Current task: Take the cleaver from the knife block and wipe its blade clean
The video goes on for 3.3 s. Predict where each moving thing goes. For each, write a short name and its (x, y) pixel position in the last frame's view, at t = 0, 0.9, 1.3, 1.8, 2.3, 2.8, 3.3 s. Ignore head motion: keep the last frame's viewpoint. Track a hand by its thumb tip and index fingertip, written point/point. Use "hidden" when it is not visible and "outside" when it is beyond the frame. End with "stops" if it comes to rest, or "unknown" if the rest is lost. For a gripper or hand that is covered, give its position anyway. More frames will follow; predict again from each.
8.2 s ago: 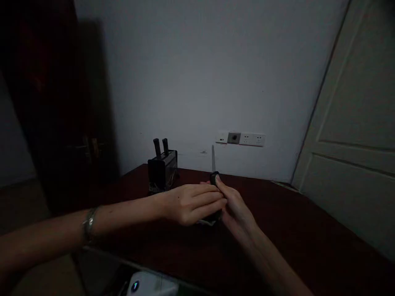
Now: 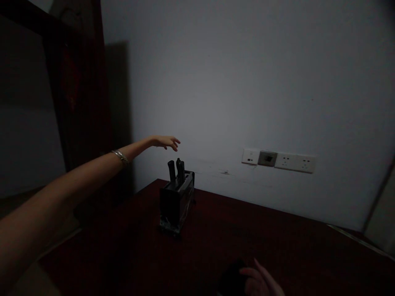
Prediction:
black cloth with white edge: (233, 280) (243, 289) (242, 290) (248, 256) (267, 260) outside outside
left hand: (177, 150)/(182, 144) (245, 261)/(246, 253) (242, 266)/(250, 266) (254, 241)/(257, 229) (257, 237)/(258, 234) outside/(301, 270) outside
right hand: (250, 259)/(241, 273) (258, 265)/(262, 275) (258, 278)/(259, 278) (257, 257)/(260, 258) (277, 252)/(274, 249) outside outside

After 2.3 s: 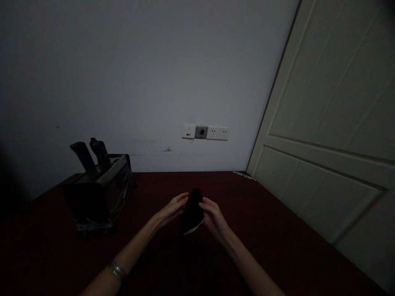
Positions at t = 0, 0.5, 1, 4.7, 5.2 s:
black cloth with white edge: (193, 213) (239, 235) (295, 265) (290, 267) (290, 267)
black knife block: (100, 195) (100, 195) (100, 195) (253, 190) (253, 192)
left hand: (188, 198)/(191, 195) (218, 228)/(215, 208) (278, 272)/(288, 265) unknown
right hand: (199, 204)/(198, 202) (252, 218)/(250, 213) (301, 249)/(295, 244) (264, 171)/(258, 171) unknown

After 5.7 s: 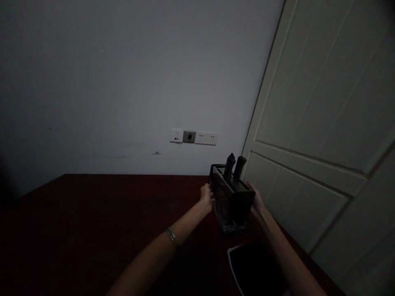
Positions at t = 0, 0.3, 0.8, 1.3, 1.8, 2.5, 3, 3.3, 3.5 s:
right hand: (244, 183)/(238, 181) (263, 195)/(258, 190) (187, 207)/(184, 203) (171, 221)/(175, 212) (172, 222)/(176, 212) unknown

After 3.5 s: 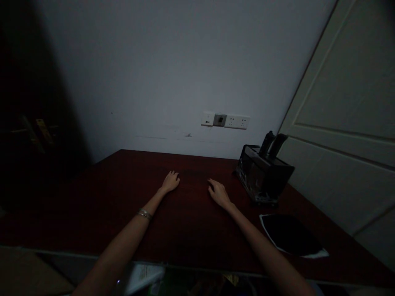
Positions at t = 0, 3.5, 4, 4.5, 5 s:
black knife block: (264, 175) (135, 162) (134, 162) (133, 163) (136, 161)
left hand: (179, 179)/(179, 174) (127, 144)/(131, 142) (125, 145)/(131, 146) (124, 144)/(129, 145) (81, 101)/(90, 100)
right hand: (210, 187)/(208, 181) (146, 143)/(150, 142) (143, 144)/(146, 142) (143, 144)/(145, 143) (187, 153)/(185, 152)

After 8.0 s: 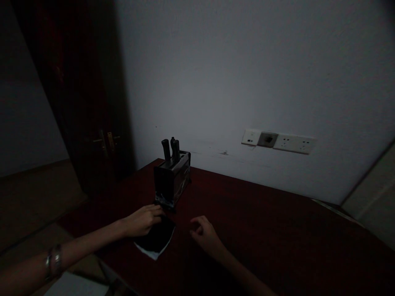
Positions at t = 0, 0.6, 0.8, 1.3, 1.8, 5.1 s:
black-handled cleaver: (166, 150) (166, 150) (166, 150) (166, 150) (166, 150) (162, 123)
left hand: (154, 222)/(161, 225) (229, 210)/(231, 203) (230, 205)/(227, 197) (230, 206)/(227, 197) unknown
right hand: (194, 232)/(190, 223) (274, 227)/(276, 218) (281, 229)/(281, 221) stops

